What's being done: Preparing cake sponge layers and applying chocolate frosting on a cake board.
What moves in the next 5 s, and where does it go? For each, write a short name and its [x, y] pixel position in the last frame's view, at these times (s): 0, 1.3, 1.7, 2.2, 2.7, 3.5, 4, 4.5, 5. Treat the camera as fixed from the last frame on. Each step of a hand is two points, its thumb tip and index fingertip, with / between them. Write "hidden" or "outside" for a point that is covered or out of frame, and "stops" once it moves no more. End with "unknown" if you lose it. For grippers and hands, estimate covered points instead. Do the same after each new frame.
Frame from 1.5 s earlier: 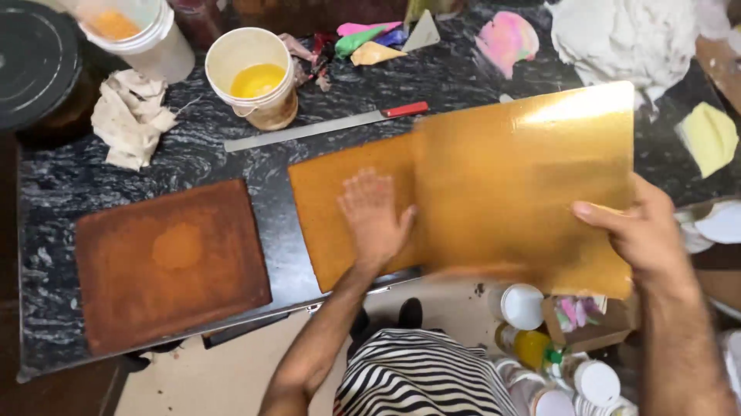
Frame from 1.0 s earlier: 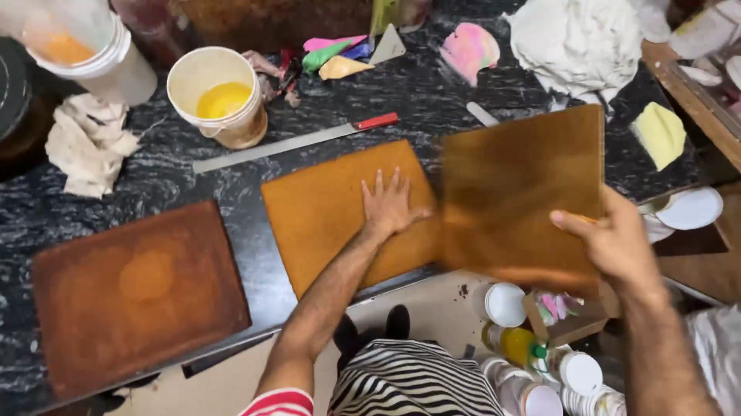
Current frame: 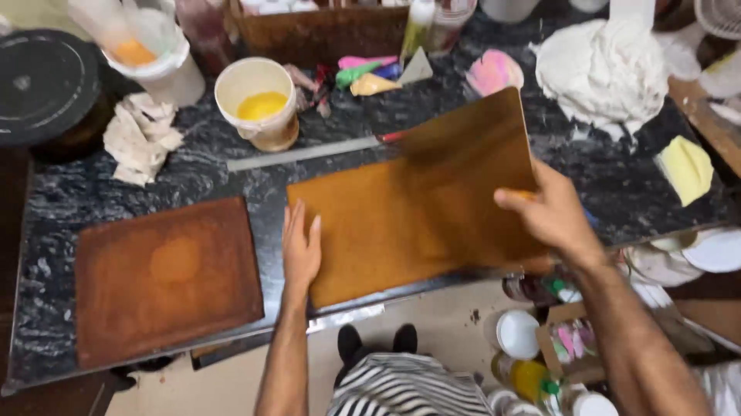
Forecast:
gold square cake board: [472, 179] [442, 194] [441, 203] [480, 208] [457, 198] [459, 204] [487, 215] [472, 190] [477, 202]
left hand: [319, 215]/[306, 199] [290, 322]/[278, 311] [291, 325]/[277, 312] [288, 322]/[280, 311] [291, 330]/[278, 314] [282, 329]/[277, 317] [280, 324]/[280, 315] stops
right hand: [499, 193]/[502, 153] [496, 199]/[490, 162] [508, 201]/[494, 175] [493, 212]/[494, 173] [510, 201]/[507, 170] [518, 200]/[509, 165] [508, 212]/[503, 188] [527, 190]/[519, 164] [498, 206]/[500, 183]

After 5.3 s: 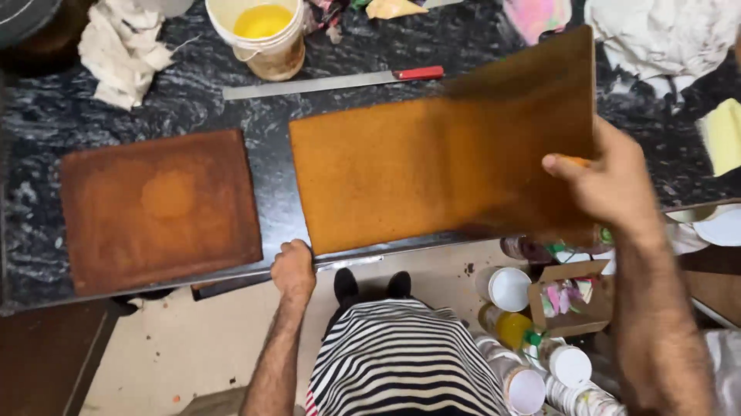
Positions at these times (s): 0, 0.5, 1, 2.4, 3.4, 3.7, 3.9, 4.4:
gold square cake board: [521, 141] [499, 159] [531, 129] [531, 155] [587, 221] [583, 326] [542, 344] [445, 286]
left hand: [310, 264]/[297, 248] [311, 256]/[300, 243] [307, 250]/[305, 244] [299, 254]/[299, 246] [446, 173]/[419, 134] [437, 173]/[410, 139] [426, 183]/[402, 143] [399, 187]/[370, 147]
right hand: [546, 158]/[555, 119] [550, 165]/[550, 124] [556, 142]/[564, 102] [540, 172]/[557, 124] [647, 254]/[656, 228] [627, 360]/[650, 348] [569, 366]/[593, 374] [444, 300]/[453, 294]

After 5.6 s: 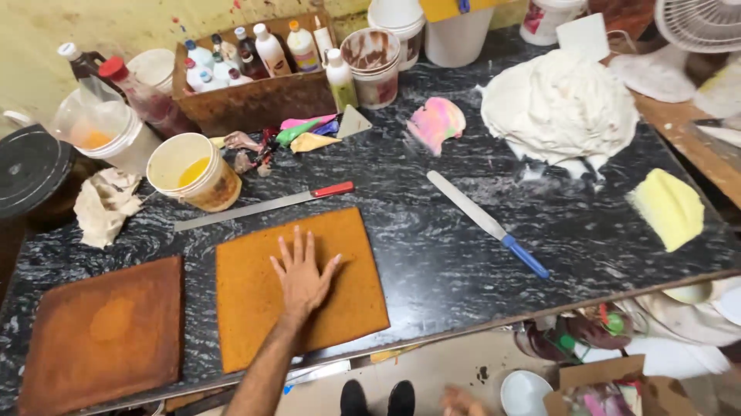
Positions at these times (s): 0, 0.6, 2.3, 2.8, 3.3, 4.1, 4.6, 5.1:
blue-handled palette knife: [489, 224] [492, 210] outside outside stops
white chocolate frosting bucket: [370, 67] [370, 67] hidden hidden [439, 222] [470, 213] [410, 198] [353, 282]
long dark-handled palette knife: hidden hidden outside outside outside [588, 231] [480, 132] [450, 178]
left hand: [340, 260]/[310, 234] [396, 156]/[406, 160] unknown
right hand: outside/[453, 396] [528, 274]/[557, 258] outside outside outside [610, 286]/[605, 272] [487, 153]/[490, 139] [465, 197]/[460, 184]

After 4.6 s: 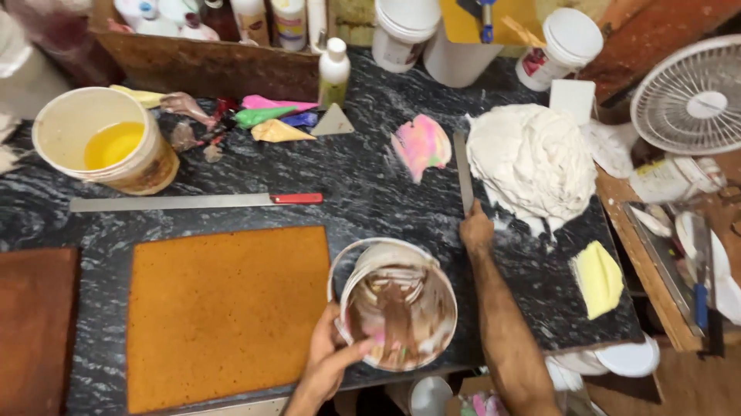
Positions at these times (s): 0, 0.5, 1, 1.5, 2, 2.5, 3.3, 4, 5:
white chocolate frosting bucket: [397, 310] [305, 392] [322, 392] [296, 371] [308, 384] [410, 326] [438, 299] [428, 296] [417, 246]
long dark-handled palette knife: [465, 187] [426, 234] [546, 345] [469, 274] [360, 273] [518, 379] [509, 391] [429, 392] outside
left hand: [369, 347]/[356, 316] outside outside/[278, 413] outside/[257, 401] outside/[265, 399] [369, 365]/[356, 352] [406, 394]/[388, 377] [400, 393]/[380, 372] [382, 293]/[358, 282]
right hand: [468, 213]/[474, 197] [438, 260]/[435, 243] outside/[550, 387] [488, 325]/[488, 296] [392, 313]/[387, 291] outside outside/[530, 408] outside/[434, 378] outside

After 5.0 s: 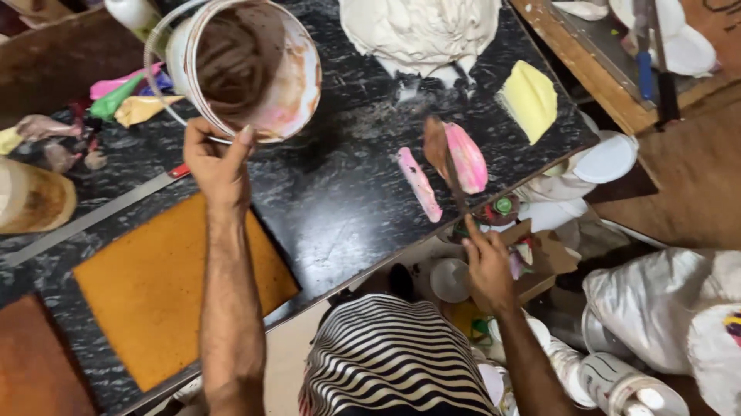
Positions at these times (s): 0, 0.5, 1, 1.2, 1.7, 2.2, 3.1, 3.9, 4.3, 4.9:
white chocolate frosting bucket: [249, 69] [231, 53] outside [286, 49] [301, 149] [299, 137] [308, 104] [289, 130] [253, 18] [245, 27]
long dark-handled palette knife: [455, 185] [399, 207] [390, 231] [425, 223] [380, 209] [325, 191] [428, 170] [304, 193] [399, 193] [405, 216]
left hand: [248, 133]/[222, 133] [212, 94]/[212, 99] [232, 2]/[234, 6] [249, 52]/[245, 57] [296, 139]/[290, 131] [284, 139]/[274, 125] [278, 114]/[262, 110] [274, 169]/[251, 152] [242, 17]/[240, 26] [266, 204]/[256, 203]
right hand: [464, 245]/[466, 217] [418, 264]/[416, 231] [421, 269]/[413, 265] [447, 278]/[444, 266] [368, 148]/[338, 118] [358, 220]/[346, 201] [459, 239]/[454, 205] [345, 234]/[333, 214] [422, 268]/[424, 235] [419, 262]/[412, 254]

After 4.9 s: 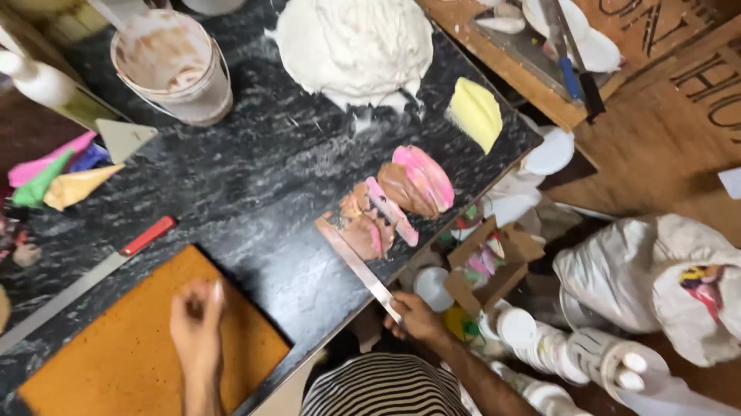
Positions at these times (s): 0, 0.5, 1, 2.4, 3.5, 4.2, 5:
long dark-handled palette knife: [364, 273] [396, 209] [474, 179] [341, 232] [379, 219] stops
left hand: [218, 291]/[208, 291] [275, 355]/[261, 352] [291, 394]/[284, 390] outside outside outside outside/[65, 402]
right hand: [390, 305]/[382, 297] [442, 265]/[430, 236] [506, 230]/[496, 199] [388, 263]/[376, 247] [258, 350]/[258, 321] [206, 305]/[212, 305] [229, 269]/[217, 289]

